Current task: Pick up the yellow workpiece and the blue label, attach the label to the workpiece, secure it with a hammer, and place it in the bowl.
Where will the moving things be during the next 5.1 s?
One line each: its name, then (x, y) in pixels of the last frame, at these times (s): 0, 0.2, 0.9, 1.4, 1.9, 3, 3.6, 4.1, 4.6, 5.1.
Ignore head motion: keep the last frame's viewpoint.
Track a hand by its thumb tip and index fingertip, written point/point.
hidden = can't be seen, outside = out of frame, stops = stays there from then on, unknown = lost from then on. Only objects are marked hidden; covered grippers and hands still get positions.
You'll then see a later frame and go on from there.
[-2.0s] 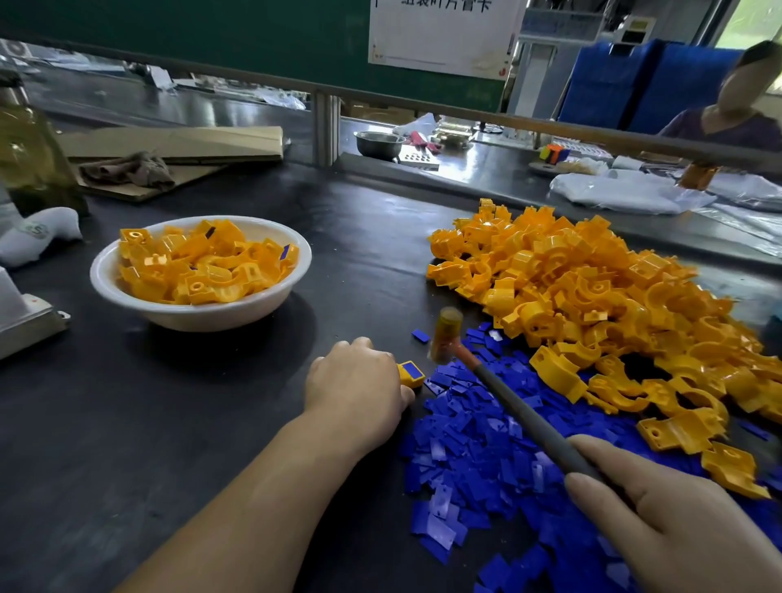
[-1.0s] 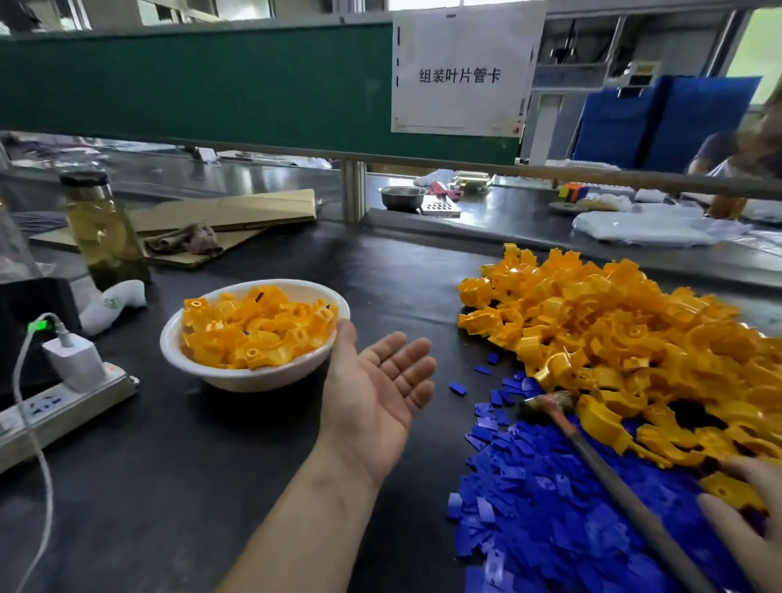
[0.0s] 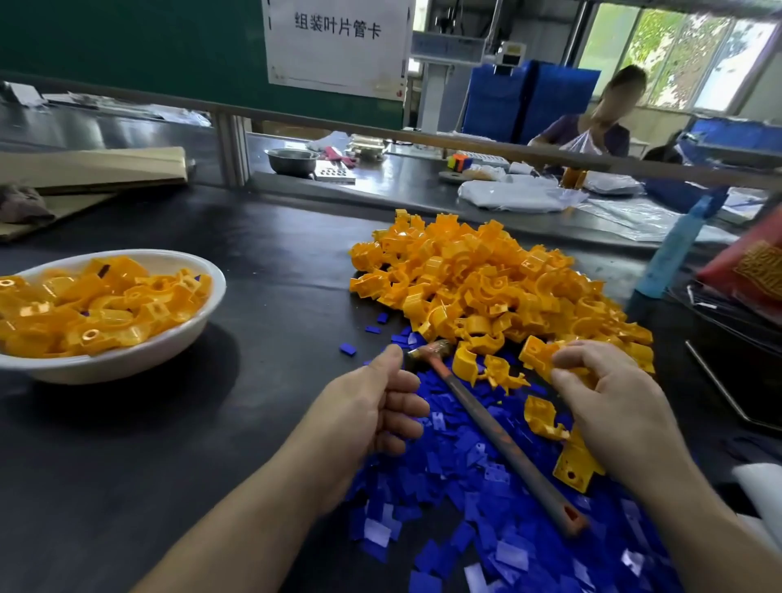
hammer with dark handle: (495, 430) (495, 430) (495, 430) (495, 430) (495, 430) (495, 430) (495, 430) (495, 430) (495, 412) (487, 408)
yellow plastic clamp: (544, 357) (527, 376) (495, 403) (388, 365) (414, 399) (447, 447) (464, 457) (466, 459) (357, 393) (327, 408)
small blue label: hidden hidden hidden hidden hidden (472, 411) (473, 409) (472, 414) (374, 363) (341, 391)
left hand: (397, 345)/(421, 385) (439, 380)/(445, 401) (474, 408)/(477, 394) (387, 361)/(383, 352) (416, 394)/(402, 370) (470, 425)/(450, 400) (466, 415)/(469, 412) (466, 420)/(470, 417) (362, 354)/(368, 359) (332, 378)/(335, 388)
right hand: (553, 366)/(545, 357) (527, 367)/(526, 353) (529, 379)/(495, 389) (395, 527)/(398, 450) (436, 458)/(429, 439) (476, 421)/(471, 409) (491, 424)/(479, 393) (492, 430)/(475, 405) (483, 433)/(489, 390) (491, 428)/(494, 401)

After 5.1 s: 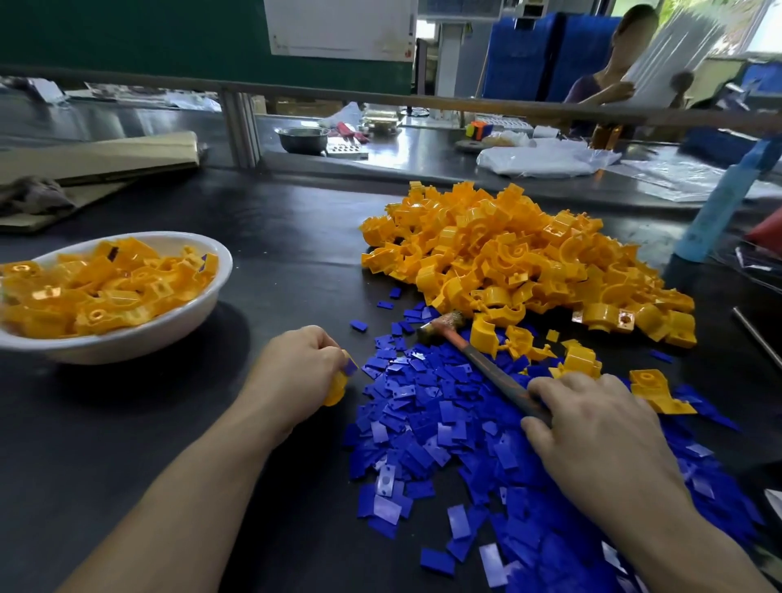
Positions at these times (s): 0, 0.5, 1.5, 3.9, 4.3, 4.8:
hammer with dark handle: (503, 381) (506, 374) (486, 349) (512, 364) (526, 352) (526, 352)
yellow plastic clamp: (336, 384) (347, 381) (345, 366) hidden hidden hidden
yellow plastic clamp: (577, 438) (577, 438) (577, 438) hidden (581, 426) (502, 424)
left hand: (340, 354)/(344, 364) (340, 343)/(340, 369) (351, 365)/(329, 356) (338, 287)/(361, 306) (500, 431)/(495, 402) (477, 406)/(491, 412)
right hand: (508, 403)/(512, 374) (525, 389)/(521, 380) (512, 396)/(502, 390) (538, 445)/(528, 398) (569, 335)/(534, 367) (515, 368)/(492, 368)

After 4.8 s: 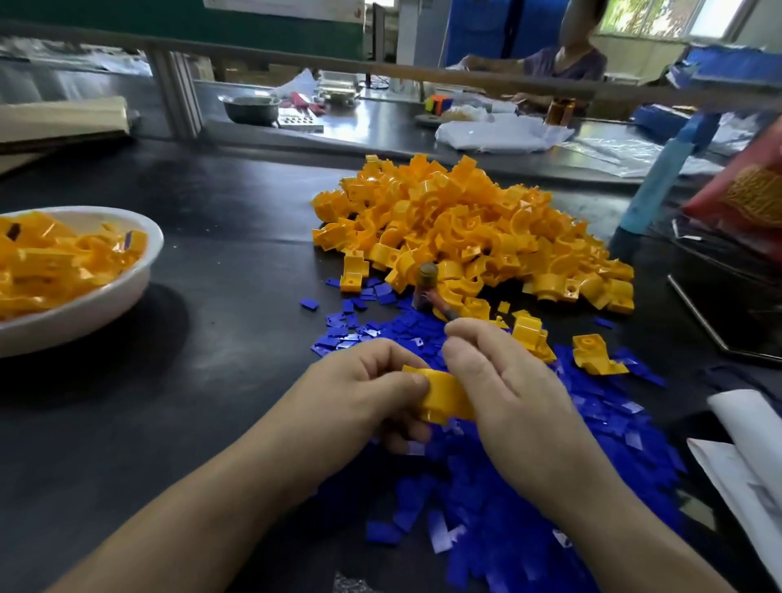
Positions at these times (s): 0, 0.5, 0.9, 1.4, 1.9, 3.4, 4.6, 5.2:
hammer with dark handle: (440, 306) (440, 306) (440, 306) (440, 306) (440, 306) (482, 319) (364, 348) (453, 349)
yellow plastic clamp: (440, 395) (386, 328) (398, 345) (422, 359) (440, 370) (280, 350) (289, 346) (287, 341)
small blue label: hidden hidden hidden hidden (448, 341) (293, 344) (305, 340) (305, 334)
left hand: (422, 379)/(435, 384) (396, 353)/(398, 336) (403, 354)/(410, 353) (437, 385)/(438, 379) (449, 407)/(447, 392) (292, 358)/(255, 333) (284, 348)/(267, 335) (287, 338)/(268, 335)
right hand: (455, 337)/(435, 340) (418, 404)/(425, 393) (444, 368)/(432, 364) (456, 344)/(447, 343) (463, 349)/(446, 333) (486, 351)/(475, 336) (371, 387)/(361, 327) (479, 411)/(456, 370)

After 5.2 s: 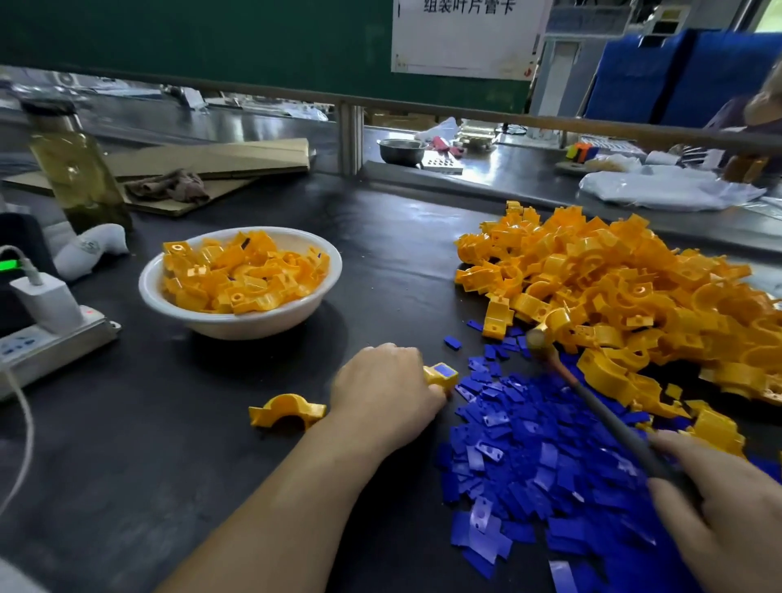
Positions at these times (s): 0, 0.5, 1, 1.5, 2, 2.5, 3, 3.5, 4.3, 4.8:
hammer with dark handle: (617, 428) (641, 437) (673, 450) (719, 467) stops
yellow plastic clamp: (440, 377) (364, 317) (291, 260) (291, 260) (291, 260) (291, 260) (291, 260) (291, 260) hidden hidden
small blue label: (444, 370) (370, 314) (289, 252) stops
yellow plastic clamp with blue label: (287, 411) (287, 411) (287, 411) (342, 415) (285, 213) hidden hidden hidden hidden hidden
yellow plastic clamp: hidden hidden hidden hidden hidden hidden hidden (755, 366) (544, 440) (560, 415)

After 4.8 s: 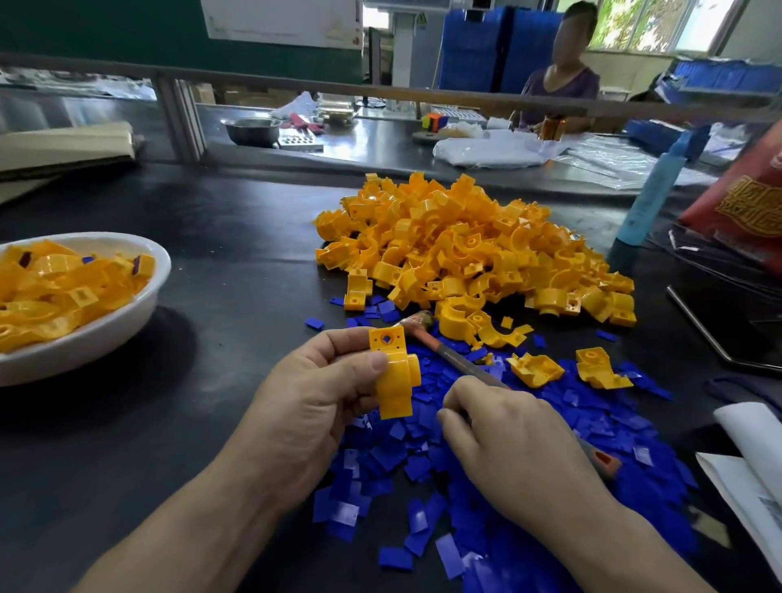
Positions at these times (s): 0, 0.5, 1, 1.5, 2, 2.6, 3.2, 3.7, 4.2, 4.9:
hammer with dark handle: (477, 370) (477, 370) (477, 370) (477, 370) (477, 370) (477, 370) (477, 370) (457, 375) (361, 382) (348, 375)
yellow plastic clamp: (393, 370) (395, 379) (409, 390) (421, 408) (420, 415) (424, 424) (308, 372) (276, 367) (300, 370) (293, 366)
small blue label: hidden hidden (450, 369) (430, 376) (427, 377) (426, 381) (324, 342) (286, 362) (309, 363) (303, 359)
left hand: (385, 365)/(379, 335) (386, 366)/(388, 344) (400, 376)/(400, 349) (420, 389)/(419, 363) (420, 386)/(418, 366) (417, 387)/(428, 378) (306, 334)/(319, 335) (292, 368)/(251, 344) (312, 379)/(288, 356) (301, 376)/(273, 361)
right hand: (433, 404)/(437, 409) (425, 413)/(429, 409) (460, 362)/(444, 339) (438, 382)/(432, 371) (436, 390)/(434, 366) (436, 391)/(426, 375) (468, 379)/(482, 328) (479, 383)/(474, 365) (411, 408)/(396, 377) (394, 417)/(385, 346)

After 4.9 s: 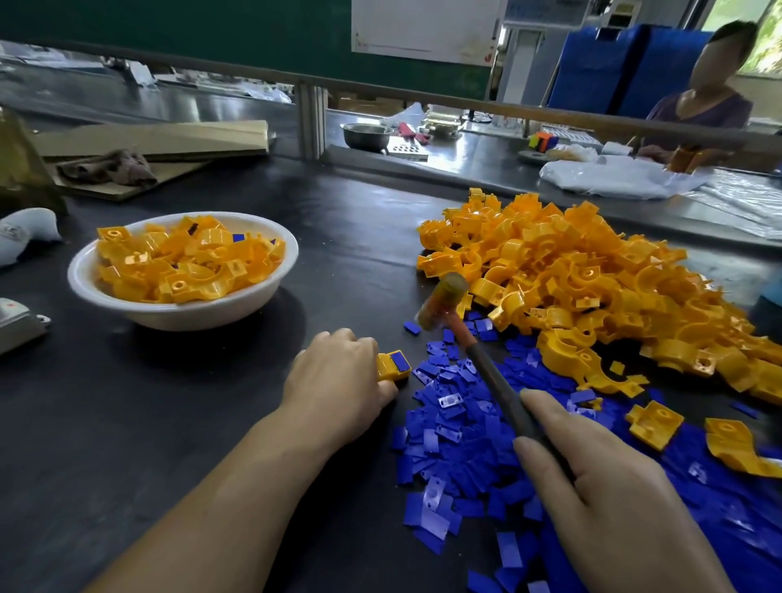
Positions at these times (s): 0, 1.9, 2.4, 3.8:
hammer with dark handle: (503, 394) (596, 420) stops
yellow plastic clamp: (391, 366) (243, 247) stops
small blue label: (400, 361) (244, 238) stops
yellow plastic clamp: (654, 424) hidden (612, 376) (475, 398)

